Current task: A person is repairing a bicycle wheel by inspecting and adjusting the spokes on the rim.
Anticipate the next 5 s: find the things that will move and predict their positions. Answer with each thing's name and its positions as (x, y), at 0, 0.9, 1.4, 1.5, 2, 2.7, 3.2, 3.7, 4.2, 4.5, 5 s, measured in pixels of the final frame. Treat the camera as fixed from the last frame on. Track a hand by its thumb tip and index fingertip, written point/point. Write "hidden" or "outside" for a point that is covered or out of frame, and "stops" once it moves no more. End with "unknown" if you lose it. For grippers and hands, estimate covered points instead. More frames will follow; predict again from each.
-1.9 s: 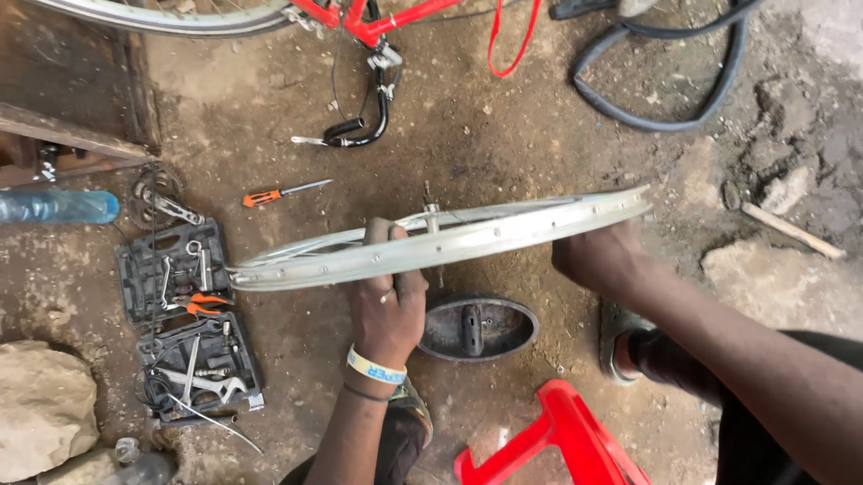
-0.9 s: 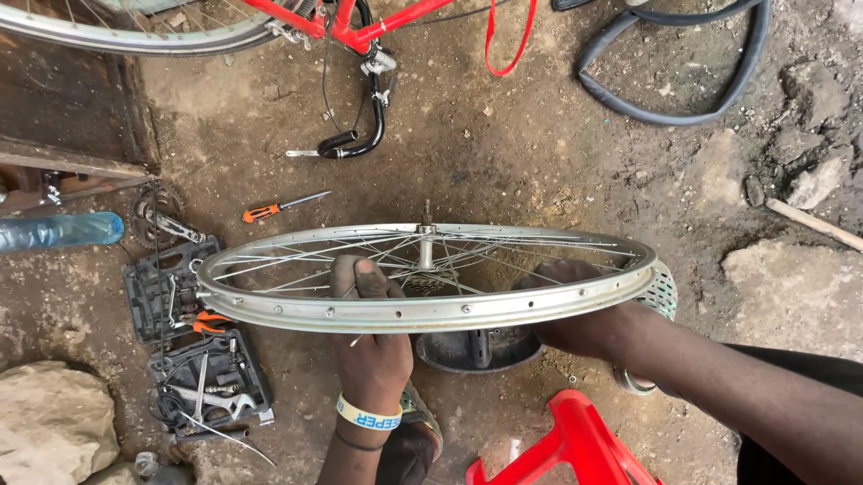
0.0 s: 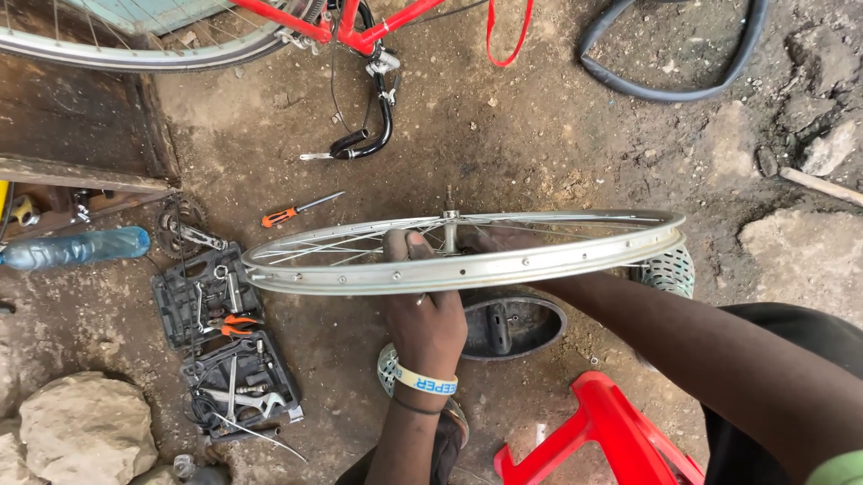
silver spoked bicycle wheel without tire: (456, 251) (433, 247) (431, 249) (432, 245) (417, 205) (394, 212) (413, 214) (403, 225) (380, 242) (390, 239) (400, 218)
left hand: (407, 236)/(416, 231) (354, 234)/(371, 251) (351, 236)/(367, 258) (359, 235)/(368, 250) (400, 220)/(392, 246) (476, 238)/(477, 225) (421, 228)/(440, 224) (405, 232)/(437, 219) (382, 232)/(408, 226) (407, 227)/(436, 217) (429, 211)/(457, 205)
right hand: (487, 280)/(493, 267) (554, 301)/(554, 297) (600, 281)/(612, 291) (536, 282)/(563, 284) (512, 200)/(529, 207) (486, 231)/(484, 229) (632, 87)/(629, 42) (585, 86)/(571, 92) (541, 135)/(500, 96) (444, 212)/(430, 205) (402, 178)/(395, 173)

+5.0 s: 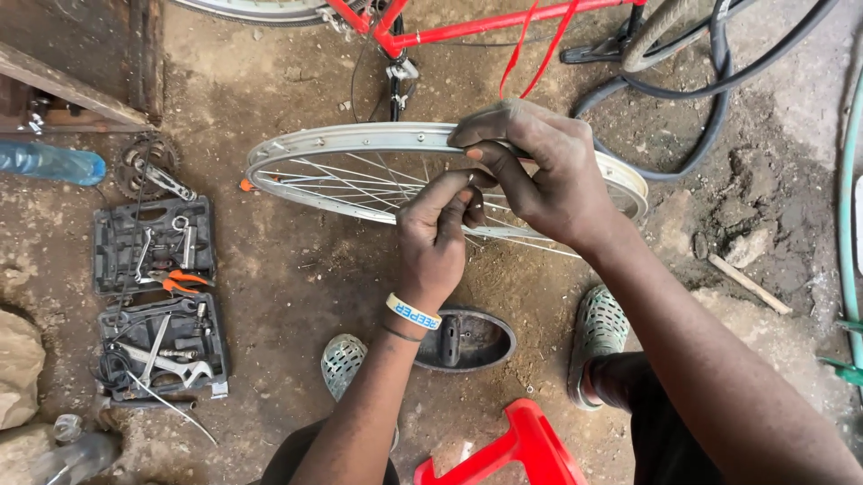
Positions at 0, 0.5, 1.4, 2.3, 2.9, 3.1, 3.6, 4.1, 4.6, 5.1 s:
silver spoked bicycle wheel without tire: (446, 183) (440, 190) (448, 205) (447, 206) (437, 202) (428, 205) (385, 214) (365, 219) stops
left hand: (464, 188)/(489, 189) (469, 188)/(491, 179) (476, 215)/(502, 211) (479, 211)/(506, 220) (476, 195)/(498, 193) (467, 197)/(493, 197) (444, 192)/(469, 194) (440, 201)/(464, 213) (468, 197)/(483, 193) (468, 198)/(483, 197)
right hand: (471, 144)/(465, 140) (464, 163)/(460, 157) (504, 120)/(500, 120) (505, 120)/(500, 117) (495, 144)/(489, 143) (486, 170)/(475, 167) (447, 163)/(440, 168) (441, 183)/(427, 192) (451, 190)/(480, 200) (443, 190)/(474, 190)

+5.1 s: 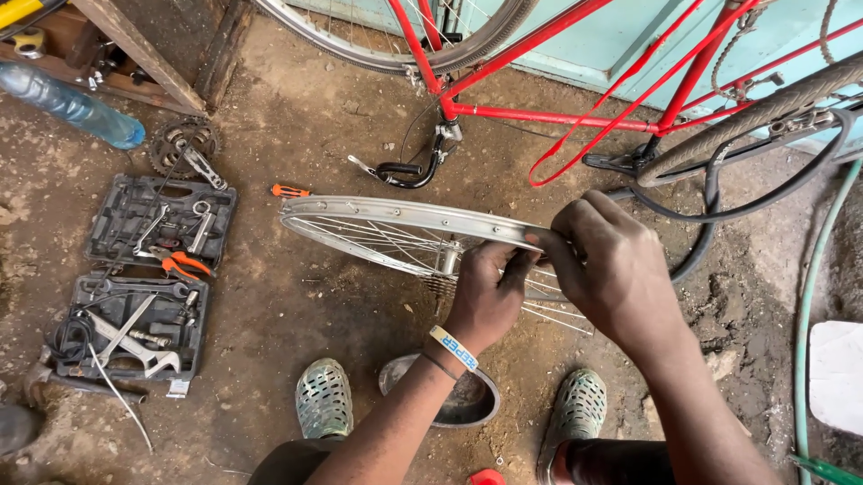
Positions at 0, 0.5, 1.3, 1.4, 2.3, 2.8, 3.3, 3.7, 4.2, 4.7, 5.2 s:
silver spoked bicycle wheel without tire: (452, 247) (454, 245) (494, 248) (489, 245) (484, 246) (486, 245) (487, 246) (487, 244) (498, 252) (494, 248) (482, 256)
left hand: (539, 249)/(550, 252) (537, 249)/(542, 242) (530, 257)/(534, 252) (513, 263)/(516, 248) (534, 257)/(547, 246) (538, 249)/(545, 242) (544, 254)/(549, 244) (536, 246)/(548, 235) (553, 261)/(565, 251) (550, 259)/(558, 248) (549, 261)/(554, 252)
right hand: (534, 235)/(559, 242) (531, 229)/(563, 244) (536, 226)/(567, 247) (536, 228)/(569, 238) (537, 227)/(573, 244) (544, 239)/(549, 235) (551, 248)/(568, 239) (562, 242)/(566, 227) (579, 244)/(572, 245) (575, 245)/(577, 243) (571, 264)/(578, 248)

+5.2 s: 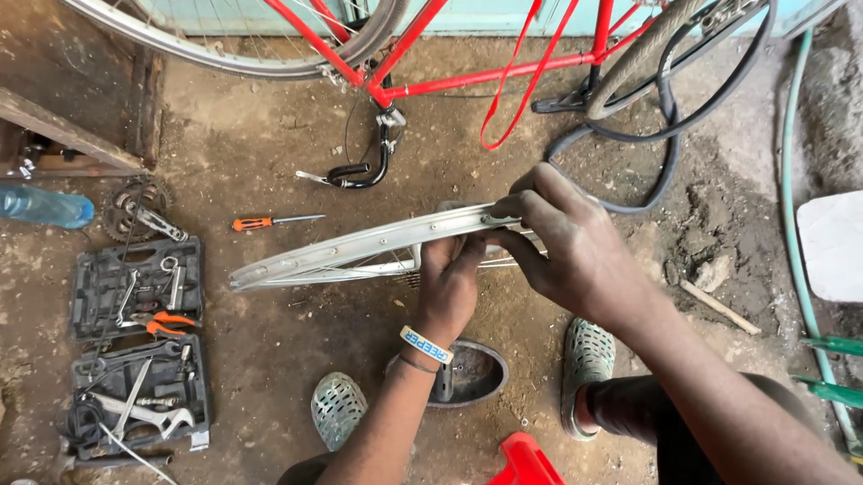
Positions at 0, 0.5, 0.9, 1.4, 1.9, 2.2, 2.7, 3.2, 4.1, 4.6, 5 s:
silver spoked bicycle wheel without tire: (411, 245) (410, 254) (414, 250) (406, 239) (430, 245) (422, 263) (421, 272) (427, 278) (418, 246) (423, 231) (416, 209)
left hand: (484, 230)/(487, 220) (489, 239)/(507, 233) (488, 234)/(500, 228) (465, 213)/(451, 202) (491, 249)/(500, 247) (497, 267)/(486, 241) (502, 271)/(489, 248) (501, 274)/(491, 275) (472, 236)/(473, 223) (454, 223)/(459, 228) (452, 207)/(419, 212)
right hand: (490, 230)/(494, 213) (491, 236)/(494, 222) (512, 224)/(514, 214) (466, 348)/(467, 342) (455, 373)/(465, 362) (446, 381)/(454, 374) (448, 374)/(454, 371) (464, 377)/(462, 372) (514, 221)/(522, 223) (492, 200)/(513, 197) (482, 184)/(513, 191)

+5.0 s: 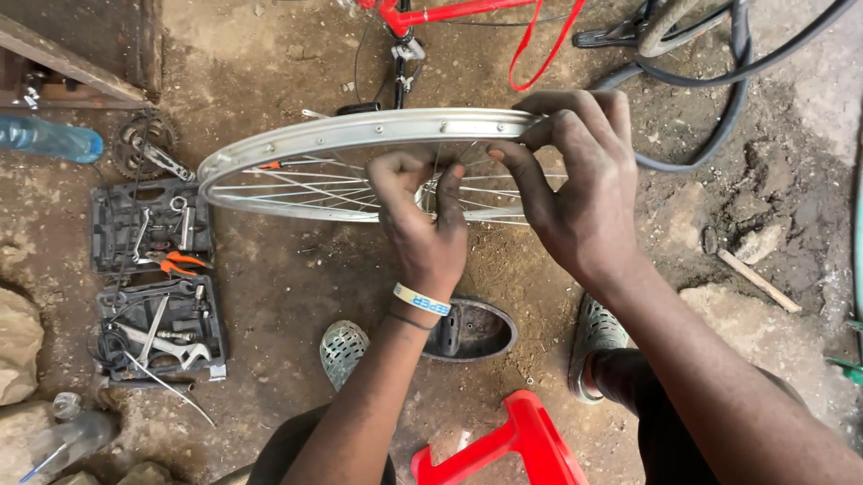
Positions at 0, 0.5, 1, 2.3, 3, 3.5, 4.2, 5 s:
silver spoked bicycle wheel without tire: (411, 167) (407, 160) (414, 176) (412, 179) (402, 183) (398, 185) (408, 179) (389, 172)
left hand: (456, 166)/(418, 169) (440, 163)/(451, 148) (483, 182)/(493, 155) (498, 187)/(506, 171) (498, 186)/(500, 167) (487, 184)/(488, 179) (479, 176)/(494, 197) (423, 154)/(429, 168)
right hand: (494, 139)/(532, 150) (507, 140)/(530, 143) (505, 139)/(509, 144) (528, 159)/(518, 158) (528, 164)/(501, 160) (515, 161)/(495, 161) (533, 140)/(531, 143) (575, 96)/(573, 84)

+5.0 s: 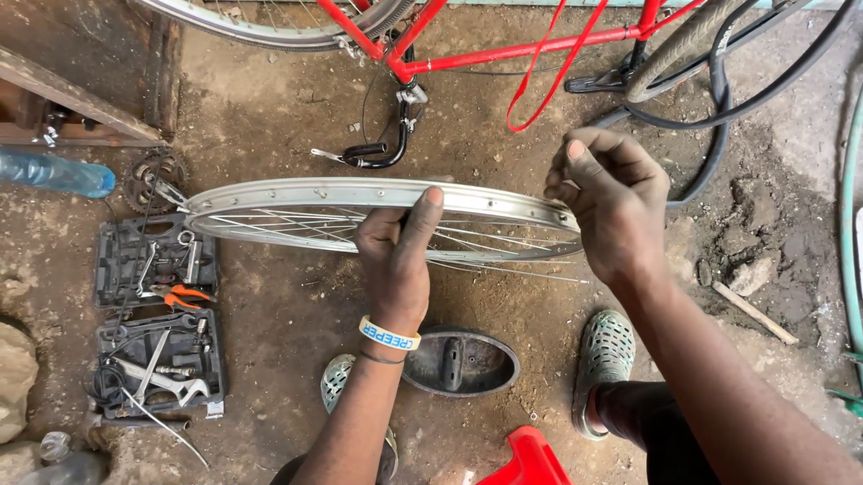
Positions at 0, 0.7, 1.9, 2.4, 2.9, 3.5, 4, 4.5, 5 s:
silver spoked bicycle wheel without tire: (402, 218) (410, 229) (441, 238) (449, 230) (430, 234) (432, 232) (439, 209) (448, 215) (458, 220)
left hand: (434, 202)/(439, 214) (485, 230)/(497, 238) (375, 254)/(368, 244) (334, 218)/(313, 208) (469, 244)/(455, 232) (440, 234)/(458, 227) (307, 202)/(263, 180) (295, 199)/(282, 191) (302, 233)/(284, 210)
right hand: (572, 151)/(570, 140) (597, 172)/(579, 157) (584, 206)/(595, 211) (592, 222)/(606, 226) (545, 240)/(556, 242) (534, 246)/(533, 240) (546, 201)/(556, 206) (546, 206)/(580, 215) (585, 215)/(580, 214)

